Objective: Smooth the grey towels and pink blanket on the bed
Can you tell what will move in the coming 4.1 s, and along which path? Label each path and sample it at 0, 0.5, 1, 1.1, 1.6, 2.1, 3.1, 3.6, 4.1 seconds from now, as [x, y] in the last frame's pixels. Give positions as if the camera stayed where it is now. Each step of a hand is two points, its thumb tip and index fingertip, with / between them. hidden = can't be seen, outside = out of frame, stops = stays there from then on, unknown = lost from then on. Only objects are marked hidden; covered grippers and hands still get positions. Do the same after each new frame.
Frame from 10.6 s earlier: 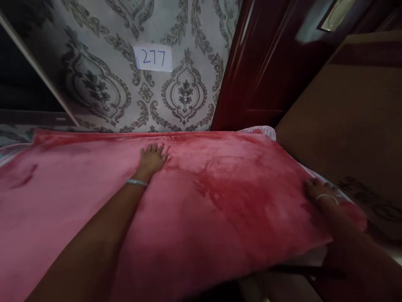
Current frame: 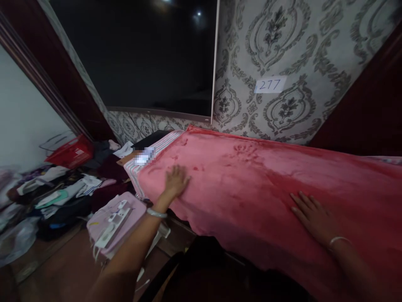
left hand: [188, 177]/[183, 167] [195, 169]/[191, 161] [185, 169]/[182, 162] [210, 167]/[208, 158] [183, 154]/[180, 150] [229, 157]/[229, 151] [227, 147]/[227, 142] unknown

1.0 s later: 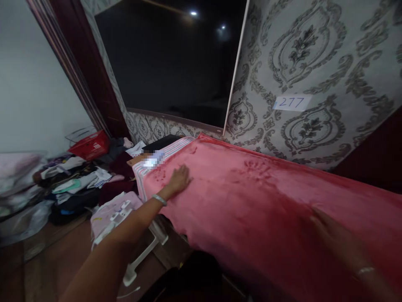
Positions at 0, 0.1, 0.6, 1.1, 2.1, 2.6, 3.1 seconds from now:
left hand: [191, 178]/[189, 170] [218, 180]/[216, 169] [191, 162]/[189, 157] [239, 171]/[239, 165] [238, 161]/[238, 155] unknown
right hand: [311, 217]/[307, 207] [293, 197]/[291, 189] [278, 201]/[278, 192] [278, 202]/[278, 192] [276, 198]/[276, 190] [275, 198]/[274, 189] [278, 194]/[277, 186]

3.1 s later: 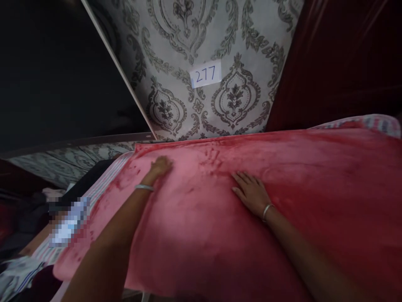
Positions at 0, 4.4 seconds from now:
pink fleece blanket: [226, 197] [228, 206]
left hand: [185, 161]/[183, 155] [90, 235]/[93, 227]
right hand: [235, 185]/[232, 175] [225, 240]/[224, 236]

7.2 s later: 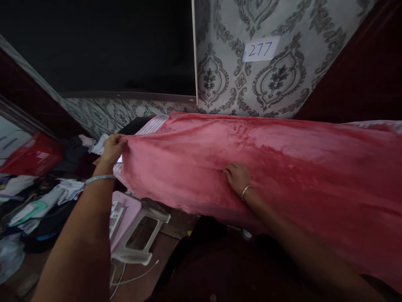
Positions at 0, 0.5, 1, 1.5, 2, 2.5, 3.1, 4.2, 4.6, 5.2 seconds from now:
pink fleece blanket: [251, 168] [248, 167] [245, 167] [250, 168] [253, 168] [249, 160] [255, 163] [262, 171] stops
right hand: [225, 169]/[224, 172] [234, 162]/[234, 166] [234, 169]/[232, 174] [230, 169]/[232, 176] [228, 168]/[227, 171] [268, 166]/[264, 165] [340, 188]/[335, 188] [355, 195]/[352, 196] [352, 200]/[348, 201] [369, 180]/[362, 191]

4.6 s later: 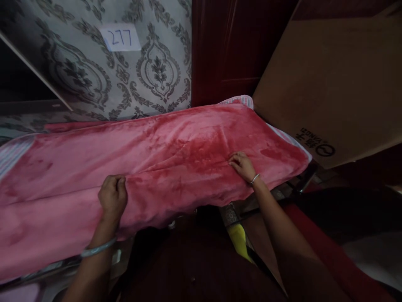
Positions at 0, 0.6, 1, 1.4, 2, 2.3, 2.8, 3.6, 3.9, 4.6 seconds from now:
pink fleece blanket: [170, 168] [170, 171] [169, 171] [170, 170] [164, 171] [164, 170] [166, 170] [183, 157] [181, 156] [186, 156]
left hand: [123, 179]/[125, 181] [123, 177]/[126, 177] [120, 176]/[123, 175] [122, 176]/[125, 176] [99, 166]/[101, 166] [105, 163]/[105, 163] [116, 168]/[112, 173] [204, 156]/[203, 159] [206, 157]/[201, 161] [202, 149]/[201, 152]
right hand: [229, 162]/[228, 164] [229, 147]/[232, 154] [227, 159]/[227, 162] [225, 165]/[226, 167] [223, 146]/[223, 152] [223, 143]/[224, 147] [221, 146]/[221, 150] [249, 144]/[244, 143] [290, 149]/[289, 148] unknown

